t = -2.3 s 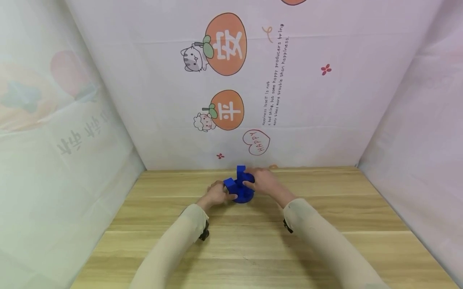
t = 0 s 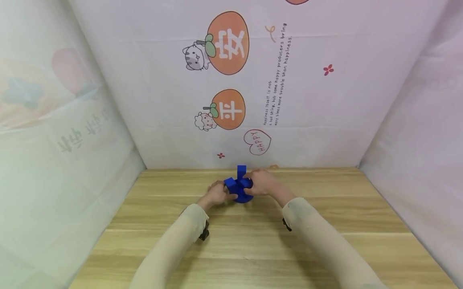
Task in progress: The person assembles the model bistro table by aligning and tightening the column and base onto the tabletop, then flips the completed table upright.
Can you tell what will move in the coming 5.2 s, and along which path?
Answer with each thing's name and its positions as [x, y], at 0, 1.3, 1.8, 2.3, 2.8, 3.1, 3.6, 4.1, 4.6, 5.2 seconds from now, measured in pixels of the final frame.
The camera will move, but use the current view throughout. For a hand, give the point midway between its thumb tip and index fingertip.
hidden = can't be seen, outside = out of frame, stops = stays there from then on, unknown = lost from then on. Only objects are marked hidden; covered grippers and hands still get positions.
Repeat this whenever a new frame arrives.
blue round tabletop with column and legs: [242, 194] [243, 195] [243, 194] [243, 194] [243, 195] [243, 194] [242, 194] [241, 190] [241, 185] [241, 181]
blue plastic table leg: [247, 183] [251, 180] [252, 183] [252, 184] [253, 184] [251, 186] [252, 186] [251, 179] [251, 172] [250, 168]
right hand: [249, 184] [253, 179] [252, 182] [254, 185] [255, 185] [259, 194] [257, 196] [255, 192] [255, 185] [256, 181]

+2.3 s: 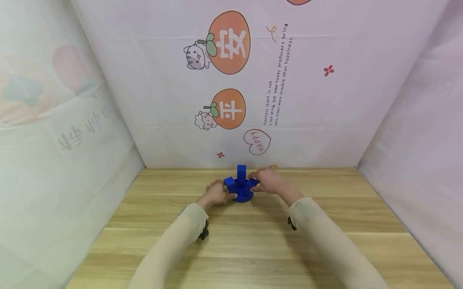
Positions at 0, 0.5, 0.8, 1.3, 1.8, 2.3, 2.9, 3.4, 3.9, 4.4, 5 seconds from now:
blue round tabletop with column and legs: [242, 193] [242, 194] [242, 194] [241, 194] [241, 189] [241, 185] [241, 181] [241, 181] [242, 179] [242, 176] [245, 180]
blue plastic table leg: [252, 184] [252, 184] [251, 186] [252, 185] [251, 178] [251, 172] [250, 167] [251, 165] [252, 162] hidden hidden
left hand: [236, 189] [237, 190] [237, 191] [236, 192] [237, 188] [236, 187] [235, 185] [234, 181] [234, 179] [235, 175] [237, 182]
right hand: [254, 185] [255, 185] [259, 193] [256, 195] [255, 192] [254, 184] [255, 181] [257, 183] [259, 180] [260, 178] [263, 182]

